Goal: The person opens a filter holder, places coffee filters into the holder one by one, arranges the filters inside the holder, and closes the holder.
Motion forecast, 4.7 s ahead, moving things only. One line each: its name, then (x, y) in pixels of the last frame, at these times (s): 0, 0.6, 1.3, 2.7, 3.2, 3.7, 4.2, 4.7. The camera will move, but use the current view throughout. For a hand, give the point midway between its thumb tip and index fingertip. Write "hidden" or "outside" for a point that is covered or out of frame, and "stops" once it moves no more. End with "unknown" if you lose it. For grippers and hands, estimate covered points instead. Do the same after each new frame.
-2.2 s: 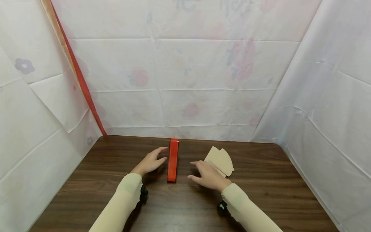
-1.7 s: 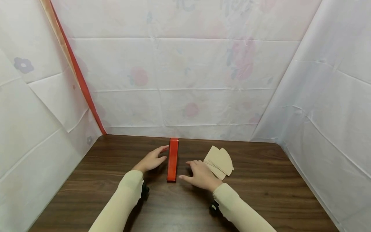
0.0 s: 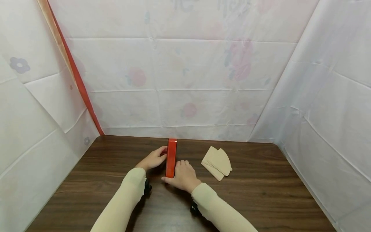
orange filter holder with translucent hinged lid: (171, 159) (171, 159) (172, 160) (175, 165) (177, 168) (180, 170) (183, 173) (185, 174)
left hand: (164, 152) (164, 152) (164, 153) (163, 162) (165, 168) (167, 171) (169, 175) (170, 177)
right hand: (165, 175) (164, 176) (166, 176) (175, 181) (179, 183) (184, 183) (186, 184) (189, 184)

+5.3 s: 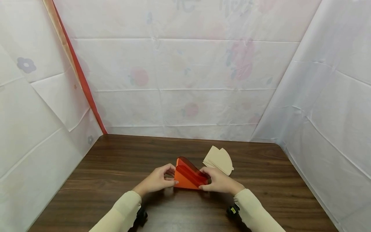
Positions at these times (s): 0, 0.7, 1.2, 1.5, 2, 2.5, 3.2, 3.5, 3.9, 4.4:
orange filter holder with translucent hinged lid: (189, 175) (191, 179) (191, 180) stops
left hand: (173, 179) (174, 184) stops
right hand: (193, 183) (195, 186) (195, 188) (195, 188) (195, 188) (194, 188) (190, 182) (187, 177) (179, 174) (174, 173)

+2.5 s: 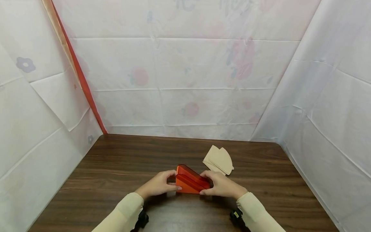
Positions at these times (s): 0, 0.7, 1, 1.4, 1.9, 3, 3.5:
right hand: (194, 187) (190, 181) (187, 177) (179, 174) (174, 173) (176, 172) (182, 171)

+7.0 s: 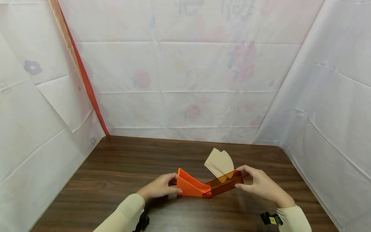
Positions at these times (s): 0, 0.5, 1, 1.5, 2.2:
right hand: (230, 181) (230, 181) (230, 178) (231, 173) (232, 161)

